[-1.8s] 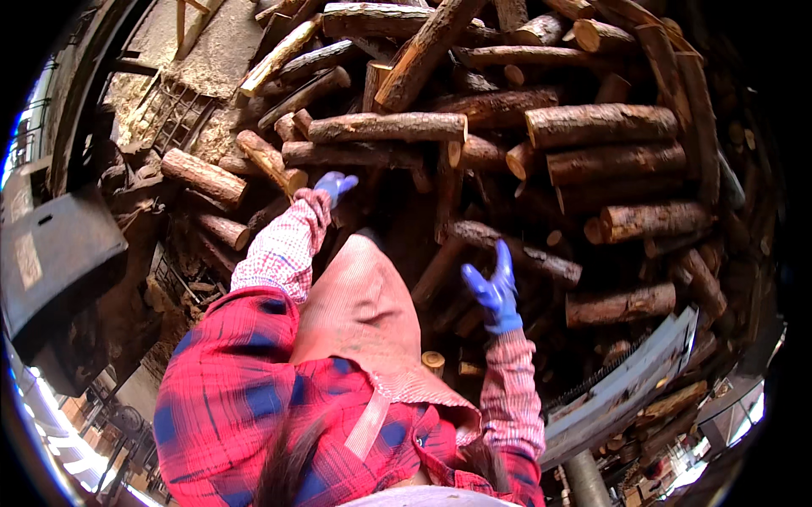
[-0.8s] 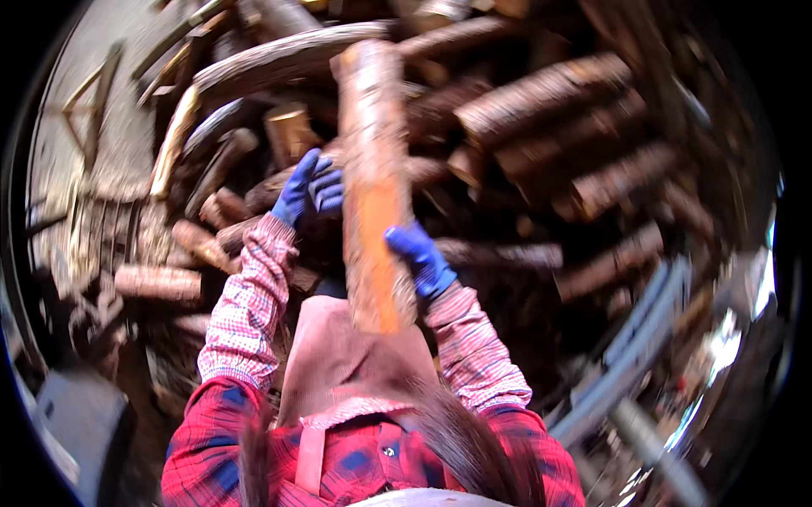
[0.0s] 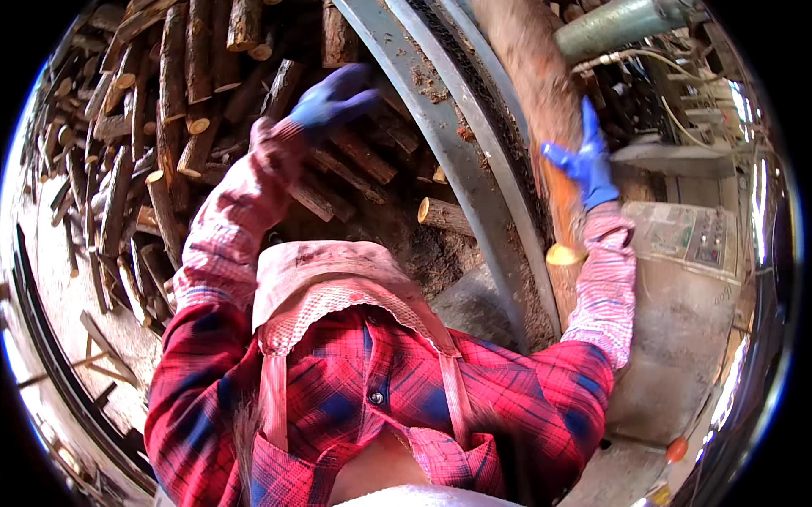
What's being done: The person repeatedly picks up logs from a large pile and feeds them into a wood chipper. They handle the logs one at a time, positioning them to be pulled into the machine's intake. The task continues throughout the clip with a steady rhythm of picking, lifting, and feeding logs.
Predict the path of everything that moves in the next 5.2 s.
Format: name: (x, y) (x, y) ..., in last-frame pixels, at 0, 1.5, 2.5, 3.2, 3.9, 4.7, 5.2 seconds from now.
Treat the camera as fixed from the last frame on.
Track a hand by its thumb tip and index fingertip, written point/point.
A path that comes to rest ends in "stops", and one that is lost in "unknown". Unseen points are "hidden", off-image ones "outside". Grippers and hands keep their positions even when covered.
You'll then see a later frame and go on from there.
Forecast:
thick log with orange stripped patch: (539, 95) hidden (556, 255) hidden hidden hidden hidden
thick rough-barked log: hidden (166, 82) (301, 97) (521, 126) (555, 194) (555, 194) hidden
reddish-brown bark log: (187, 54) (187, 54) (187, 54) (187, 54) (186, 57) (218, 141) (497, 52)
left hand: (364, 100)/(360, 79) (172, 87)/(160, 90) (256, 75)/(282, 64) (217, 189)/(219, 195) (200, 74)/(181, 76) (223, 164)/(234, 161) (389, 137)/(380, 96)
right hand: (540, 142)/(570, 95) (196, 127)/(210, 111) (311, 125)/(343, 79) (521, 151)/(546, 113) (260, 165)/(278, 141) (218, 146)/(223, 144) (491, 52)/(505, 20)

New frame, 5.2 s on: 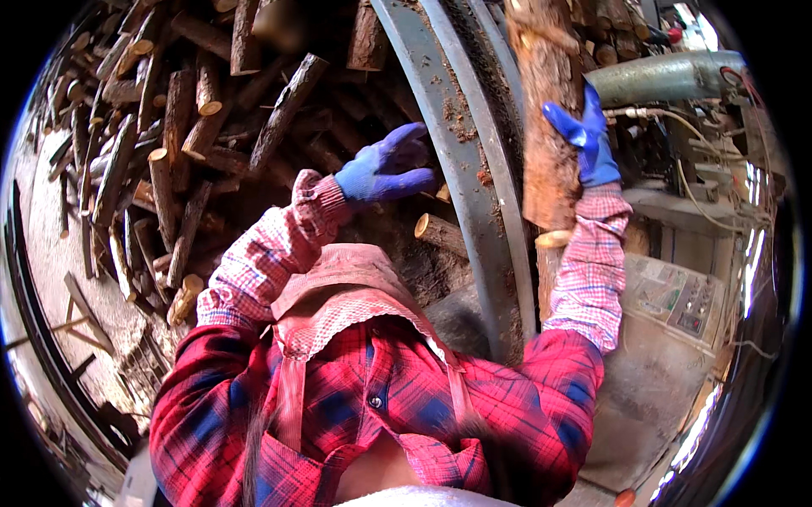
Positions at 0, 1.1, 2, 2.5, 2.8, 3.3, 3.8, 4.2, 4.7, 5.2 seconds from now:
reddish-brown bark log: (548, 114) (549, 246) (549, 246) (549, 246) (549, 246) hidden hidden hidden hidden hidden
slim dark bark log: (287, 112) (285, 109) (313, 91) (564, 81) (509, 90) (354, 140) (354, 140) (354, 140) (354, 140) hidden
straight light-brown log: (162, 196) (162, 196) (162, 196) (162, 196) (162, 196) (162, 196) (165, 198) (171, 214) (222, 216) (511, 33)
left hand: (420, 180)/(418, 131) (228, 222)/(228, 223) (309, 156)/(288, 139) (392, 148)/(377, 122) (265, 273)/(250, 271) (238, 257)/(241, 263) (158, 184)/(171, 176) (162, 214)/(172, 208) (206, 243)/(227, 232) (319, 208)/(308, 190)
right hand: (541, 110)/(562, 77) (314, 66)/(342, 64) (315, 149)/(312, 146) (534, 107)/(557, 77) (519, 138)/(547, 108) (284, 187)/(286, 151) (301, 235)/(311, 215) (271, 215)/(279, 199) (214, 187)/(203, 211) (495, 24)/outside

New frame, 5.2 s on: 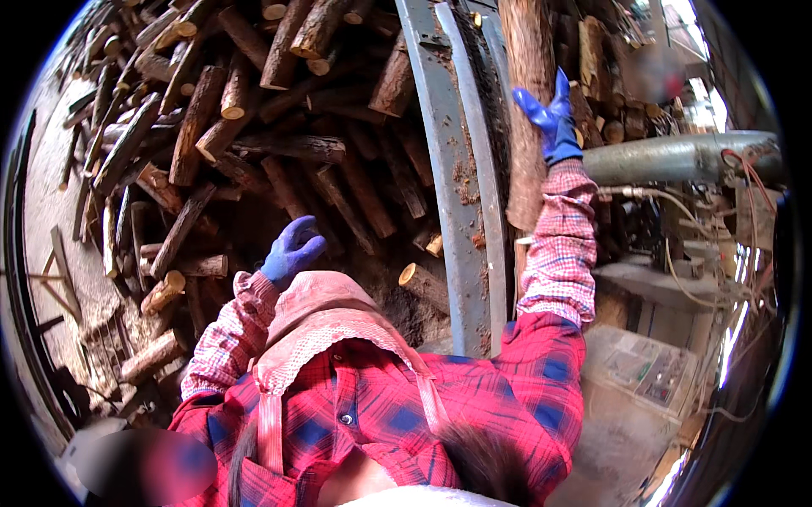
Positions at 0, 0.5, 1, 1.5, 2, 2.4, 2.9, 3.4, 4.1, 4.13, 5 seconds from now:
straight light-brown log: (530, 108) (512, 124) (524, 265) (524, 265) (524, 265) (524, 265) (524, 265) hidden hidden hidden hidden
dark scaly bark log: (181, 231) (181, 231) (181, 231) (195, 214) (195, 202) (495, 110) (509, 124) hidden hidden hidden (516, 216)
slim reddish log with twig stub: (287, 190) (287, 190) (287, 190) (287, 190) (287, 190) (287, 190) (287, 190) (287, 190) (295, 233) (295, 240) (499, 49)
left hand: (318, 241)/(311, 220) (271, 266)/(259, 259) (198, 247)/(183, 241) (193, 236)/(189, 222) (223, 237)/(239, 207) (290, 219)/(283, 183) (280, 281)/(265, 253) (291, 272)/(287, 266) (277, 267)/(277, 266) (278, 266)/(282, 266) (364, 160)/(359, 153)
right hand: (517, 95)/(546, 71) (509, 155)/(533, 137) (312, 280)/(323, 253) (286, 260)/(307, 249) (234, 254)/(240, 225) (485, 130)/(502, 103) (509, 145)/(524, 130) (302, 240)/(325, 219) (293, 246)/(299, 241) (294, 252)/(303, 248) (495, 87)/(528, 66)

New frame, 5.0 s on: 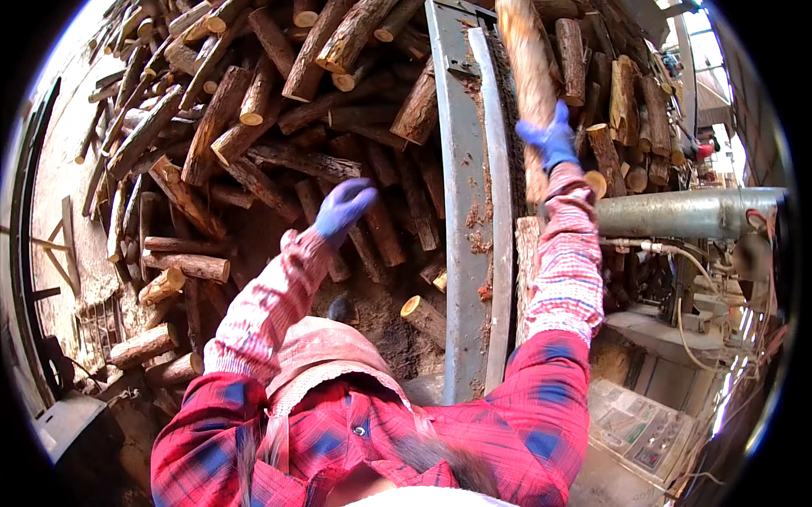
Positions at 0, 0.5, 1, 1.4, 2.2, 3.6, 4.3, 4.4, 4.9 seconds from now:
slim reddish log with twig stub: (530, 89) (506, 157) stops
dark brown log: (356, 234) (356, 234) (361, 203) (348, 296) (392, 157) hidden hidden (534, 239) (534, 239)
smooth grey-brown log: (318, 227) (318, 227) (318, 227) (318, 227) hidden (332, 268) (336, 299) (335, 300) (344, 158)
left hand: (375, 194)/(371, 185) (298, 279)/(295, 278) (283, 298)/(285, 300) (337, 282)/(346, 288) (354, 250)/(337, 201) (277, 313)/(276, 310) (308, 291)/(309, 290) (315, 289)/(322, 293) (327, 133)/(351, 129)
right hand: (522, 129)/(558, 109) (341, 203)/(369, 179) (339, 204)/(366, 198) (348, 301)/(350, 283) (389, 176)/(421, 139) (323, 265)/(345, 245) (337, 305)/(335, 310) (333, 319)/(341, 315) (343, 258)/(362, 217)

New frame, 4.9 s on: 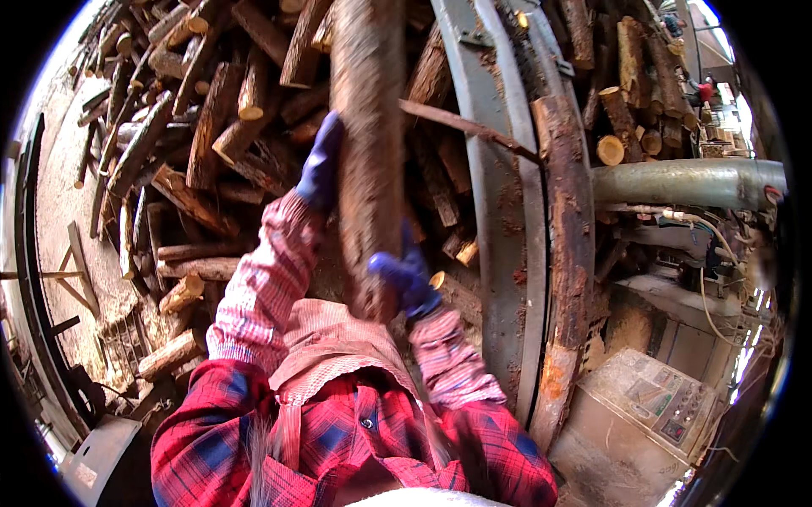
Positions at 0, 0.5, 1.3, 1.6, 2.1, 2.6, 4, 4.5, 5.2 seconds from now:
smooth grey-brown log: (370, 152) (540, 41) (554, 129) (598, 296) stops
orange-brown flaky log: hidden hidden (279, 302) (279, 302) (283, 299) (285, 305) (505, 146) (543, 91) (644, 307)
knotty log with splintered end: hidden hidden (260, 320) (260, 320) (257, 311) (263, 340) (276, 352) (289, 313) (360, 167)
left hand: (345, 124)/(370, 116) (339, 238)/(325, 225) (301, 376)/(308, 383) (304, 370)/(303, 374) (287, 328)/(270, 337) (282, 341)/(286, 340) (262, 329)/(278, 329) (273, 299)/(290, 290) (346, 292)/(316, 175)
right hand: (377, 258)/(391, 209) (538, 71)/(570, 54) (564, 135)/(581, 118) (343, 229)/(353, 188) (289, 305)/(297, 300) (293, 302)/(295, 297) (509, 194)/(538, 144) (535, 133)/(569, 98) (362, 197)/(381, 131)

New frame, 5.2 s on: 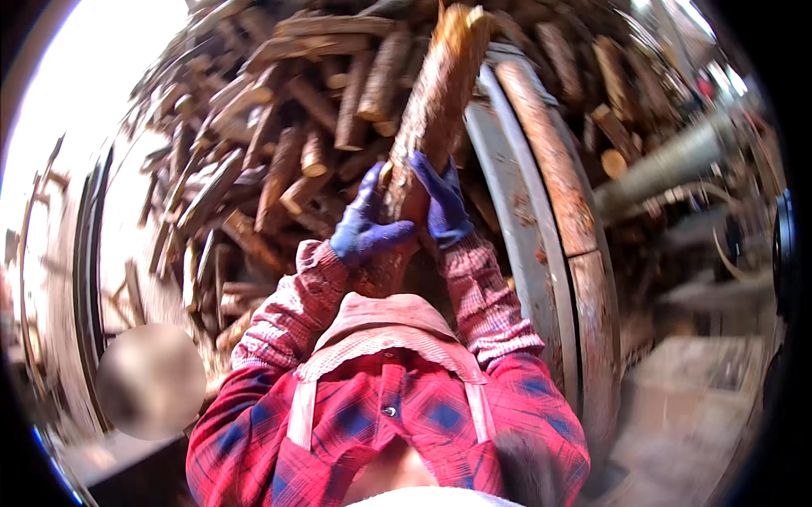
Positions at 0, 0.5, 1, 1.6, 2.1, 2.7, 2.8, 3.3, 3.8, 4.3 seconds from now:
knotty log with splintered end: (425, 139) (547, 182) (519, 177) (527, 114) (535, 81) (541, 126) (535, 131) (544, 150) hidden hidden
left hand: (416, 228)/(395, 167) (531, 214)/(522, 172) (490, 150)/(514, 172) (496, 116)/(502, 107) (391, 165)/(380, 158) (309, 339)/(313, 345) (301, 334)/(304, 342) (303, 335)/(309, 345) (302, 339)/(316, 344) (275, 339)/(288, 338)
right hand: (425, 162)/(429, 142) (551, 172)/(542, 164) (535, 194)/(529, 196) (473, 185)/(501, 163) (535, 116)/(553, 103) (556, 164)/(575, 140) (549, 165)/(569, 142) (432, 295)/(446, 286) (369, 274)/(373, 271) (278, 289)/(283, 280)

